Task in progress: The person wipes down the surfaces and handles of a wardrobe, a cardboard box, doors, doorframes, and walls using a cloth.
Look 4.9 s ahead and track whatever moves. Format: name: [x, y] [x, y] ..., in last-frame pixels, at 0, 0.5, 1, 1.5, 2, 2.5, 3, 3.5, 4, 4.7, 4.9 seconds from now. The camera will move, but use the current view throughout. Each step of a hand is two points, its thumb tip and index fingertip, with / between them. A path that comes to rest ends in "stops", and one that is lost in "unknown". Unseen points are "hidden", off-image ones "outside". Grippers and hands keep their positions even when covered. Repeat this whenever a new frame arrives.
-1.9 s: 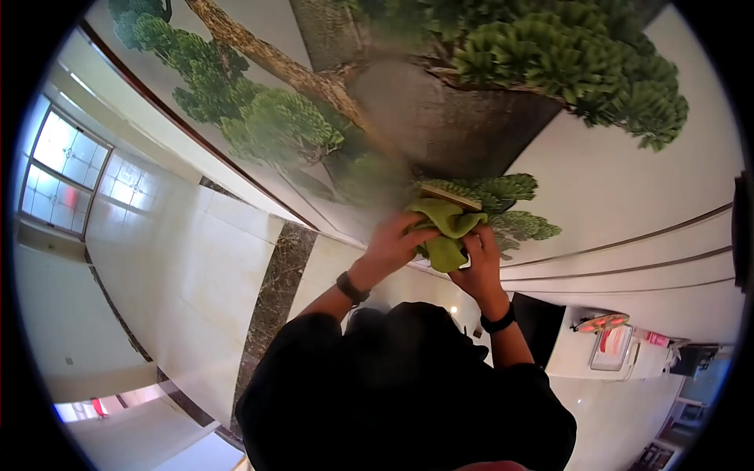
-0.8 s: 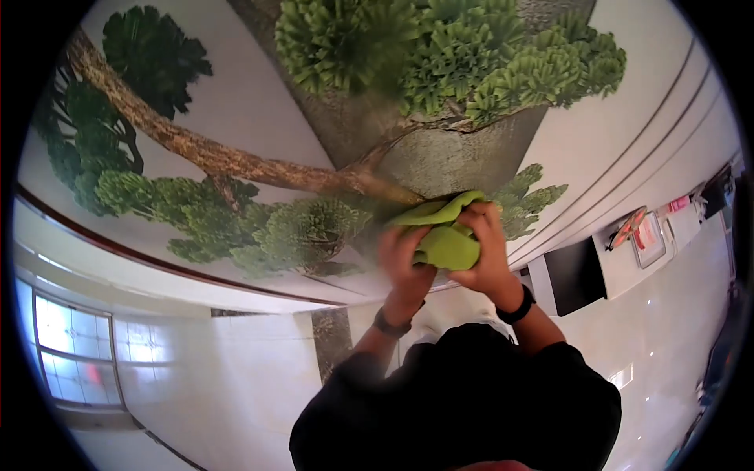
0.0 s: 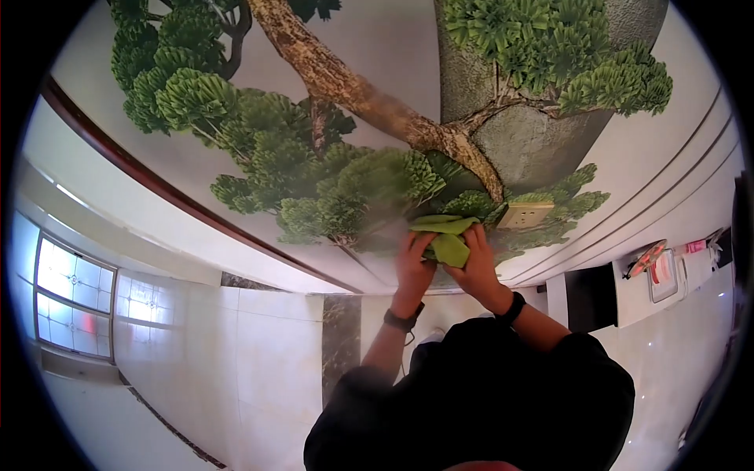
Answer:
green cleaning cloth: [444, 237] [456, 221] [413, 236] [456, 200] [383, 229] [270, 211] [353, 221] [349, 218] [322, 226] [244, 242] [229, 243]
left hand: [430, 252]/[434, 232] [436, 235]/[447, 210] [401, 249]/[400, 227] [428, 221]/[442, 192] [371, 244]/[370, 222] [261, 223]/[251, 201] [322, 234]/[321, 215] [318, 231]/[319, 210] [303, 242]/[301, 220] [243, 253]/[234, 239] [232, 251]/[220, 238]
right hand: [443, 260]/[456, 228] [452, 243]/[465, 210] [419, 257]/[420, 226] [458, 226]/[466, 194] [390, 252]/[390, 221] [280, 233]/[278, 196] [350, 229]/[362, 206] [355, 231]/[373, 205] [325, 243]/[338, 217] [249, 259]/[246, 236] [239, 258]/[234, 236]

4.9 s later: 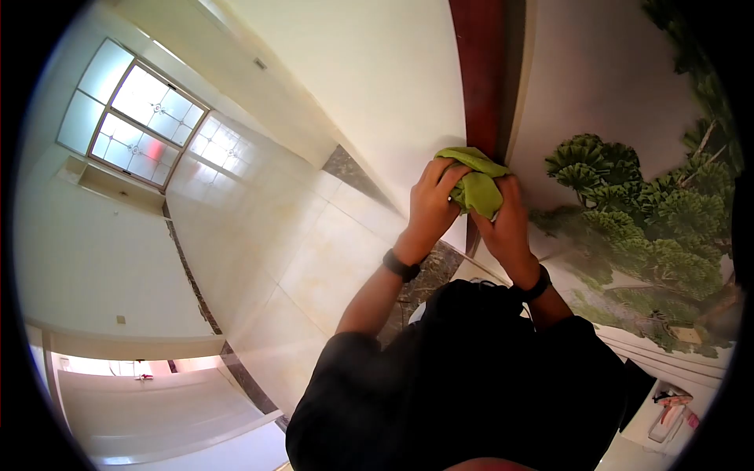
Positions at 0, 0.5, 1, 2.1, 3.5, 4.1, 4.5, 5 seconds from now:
green cleaning cloth: [475, 180] [475, 176] [433, 163] [408, 162] [313, 120] [312, 117] [326, 142] [291, 126]
left hand: [466, 189]/[468, 167] [461, 184]/[468, 164] [418, 173]/[420, 156] [390, 159]/[398, 151] [307, 129]/[303, 109] [308, 127]/[301, 109] [320, 146]/[322, 134] [286, 128]/[288, 118]
right hand: [476, 207]/[490, 178] [472, 203]/[487, 170] [430, 187]/[440, 161] [410, 180]/[416, 160] [318, 135]/[319, 111] [313, 132]/[317, 111] [324, 152]/[335, 136] [290, 131]/[295, 122]

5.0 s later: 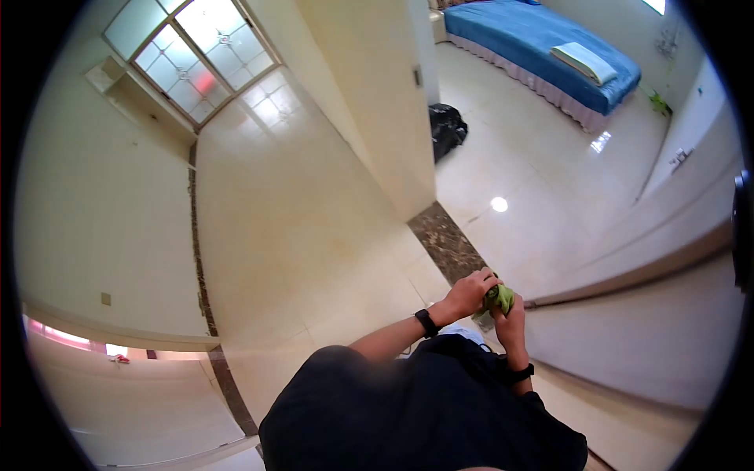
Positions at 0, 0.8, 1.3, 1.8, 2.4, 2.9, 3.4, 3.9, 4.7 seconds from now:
green cleaning cloth: [498, 299] [357, 116] [353, 71] [399, 28] [406, 34] [406, 43] [367, 58] [401, 44] [377, 30]
left hand: [489, 295]/[500, 283] [354, 134]/[353, 109] [350, 80]/[354, 63] [398, 32]/[403, 19] [406, 38]/[411, 24] [403, 51]/[409, 33] [372, 63]/[364, 53] [401, 51]/[402, 35] [381, 36]/[373, 24]
right hand: [493, 304]/[503, 292] [369, 131]/[362, 106] [363, 78]/[359, 60] [405, 35]/[405, 21] [412, 43]/[409, 27] [412, 50]/[409, 35] [381, 63]/[370, 48] [409, 46]/[403, 34] [387, 34]/[380, 19]

